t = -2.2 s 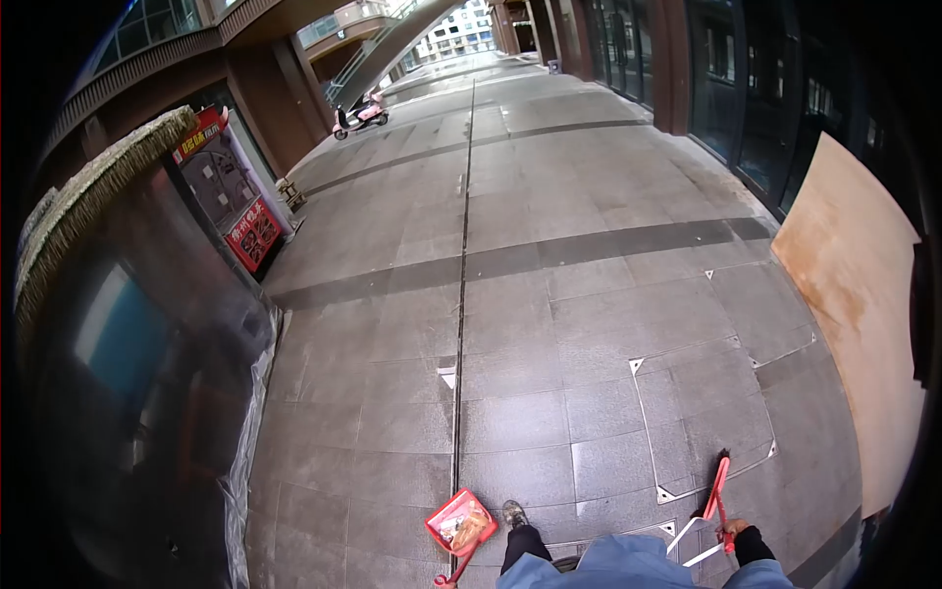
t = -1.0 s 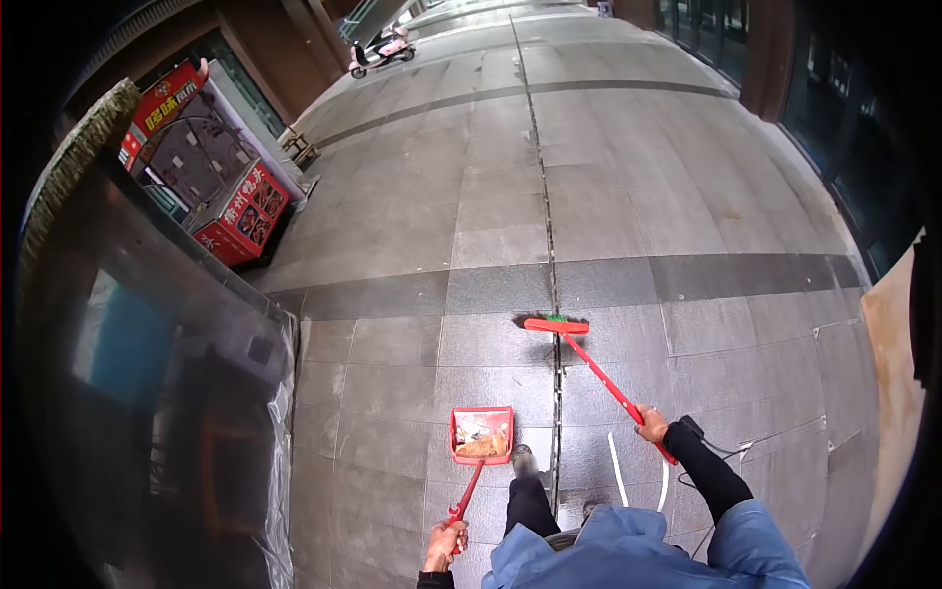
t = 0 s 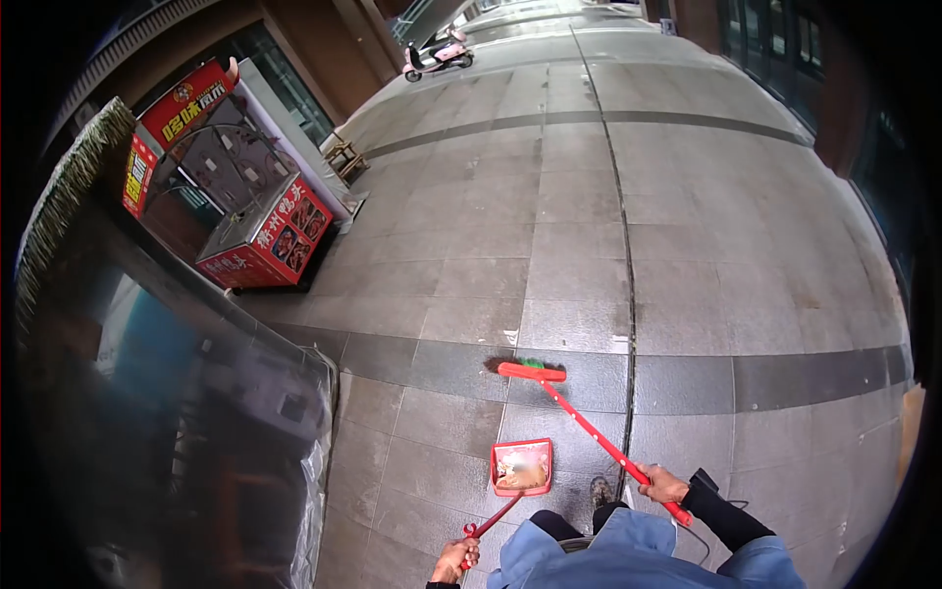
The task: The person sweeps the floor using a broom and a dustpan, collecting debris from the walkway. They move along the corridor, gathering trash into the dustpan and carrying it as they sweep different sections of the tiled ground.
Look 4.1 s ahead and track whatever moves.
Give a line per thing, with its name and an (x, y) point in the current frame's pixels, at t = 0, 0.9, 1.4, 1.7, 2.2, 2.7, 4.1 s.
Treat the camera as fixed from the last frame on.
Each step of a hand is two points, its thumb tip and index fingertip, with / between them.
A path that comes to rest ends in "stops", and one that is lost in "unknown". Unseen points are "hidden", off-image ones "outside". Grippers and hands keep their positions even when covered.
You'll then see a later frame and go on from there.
red broom: (552, 390) (449, 333) (506, 266) (514, 283) (476, 272) (460, 272) (522, 146)
red long-handled dustpan: (521, 468) (427, 331) (442, 304) (464, 285) (433, 279) (415, 276) (451, 174)
white plastic strap loop: (559, 493) (465, 352) (490, 310) (480, 317) (442, 312) (427, 302) (500, 163)
left hand: (475, 542)/(476, 544) (403, 372)/(402, 374) (406, 349)/(404, 352) (422, 327)/(422, 328) (399, 312)/(396, 313) (394, 302)/(387, 304) (422, 193)/(422, 194)
right hand: (641, 487)/(633, 465) (506, 351)/(500, 344) (544, 318)/(546, 308) (532, 325)/(533, 323) (482, 325)/(489, 316) (451, 320)/(465, 316) (525, 164)/(529, 165)

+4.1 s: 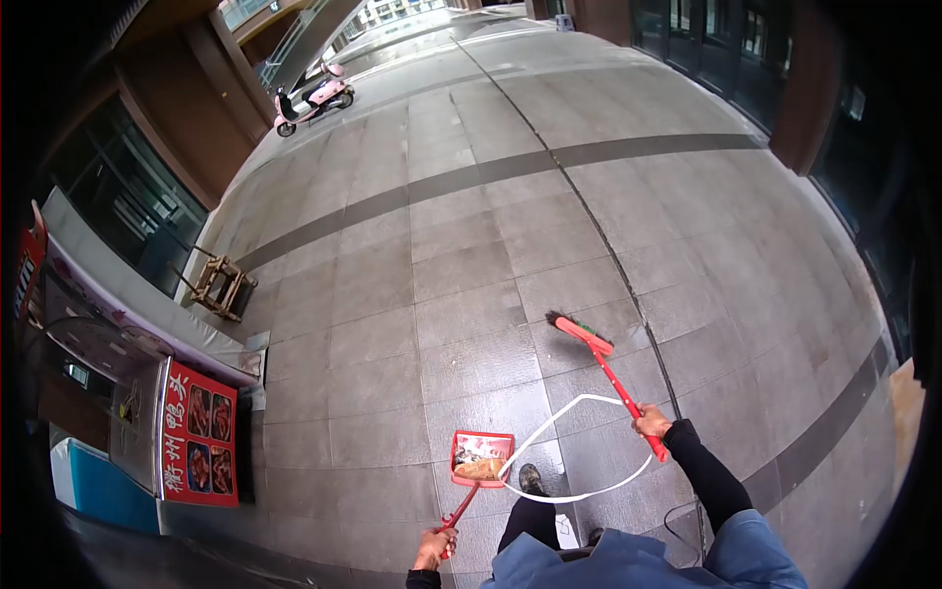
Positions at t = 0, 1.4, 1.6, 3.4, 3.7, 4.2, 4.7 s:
red broom: (602, 362) (402, 311) (377, 251) hidden hidden hidden (475, 76)
red long-handled dustpan: (481, 459) (405, 334) (393, 319) hidden hidden hidden (417, 71)
white plastic strap loop: (567, 409) (420, 331) (381, 273) hidden hidden hidden (463, 80)
left hand: (454, 532)/(456, 535) (391, 379)/(394, 382) (381, 358)/(387, 360) unknown
right hand: (634, 426)/(632, 415) (479, 300)/(469, 306) (452, 232)/(441, 239) unknown

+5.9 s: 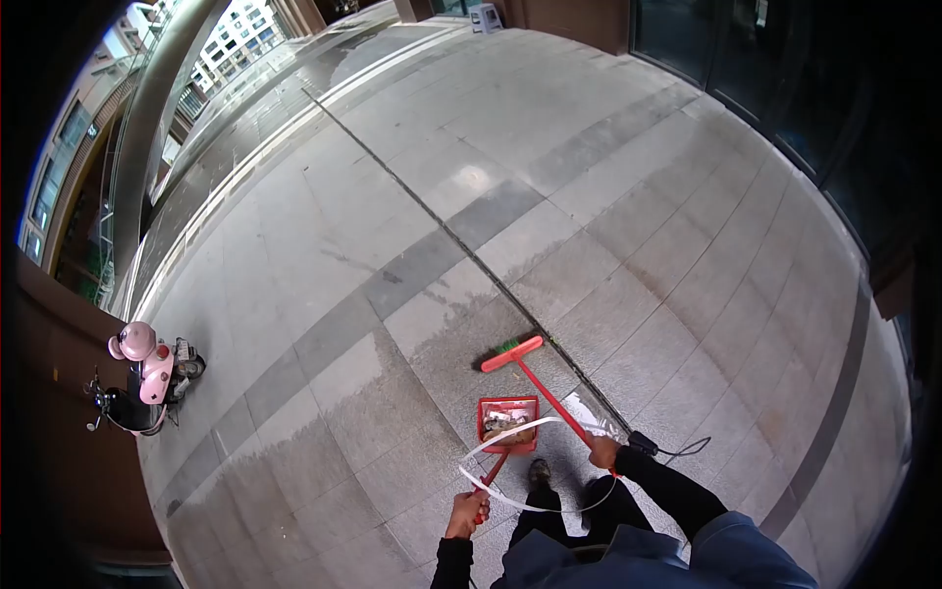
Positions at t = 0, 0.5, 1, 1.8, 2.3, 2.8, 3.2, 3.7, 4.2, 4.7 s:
red broom: (528, 373) (595, 323) (736, 235) hidden hidden (847, 219) (845, 191) (843, 180) (824, 128) (797, 95)
red long-handled dustpan: (508, 426) (571, 352) (666, 236) hidden hidden (806, 157) (820, 158) (834, 159) (815, 136) (771, 88)
white plastic strap loop: (515, 431) (617, 388) (703, 243) hidden hidden (812, 186) (824, 174) (824, 164) (817, 128) hidden
left hand: (486, 495)/(483, 501) (533, 423)/(534, 427) (630, 268)/(627, 268) unknown
right hand: (593, 457)/(592, 444) (697, 416)/(681, 401) (745, 309)/(741, 302) unknown

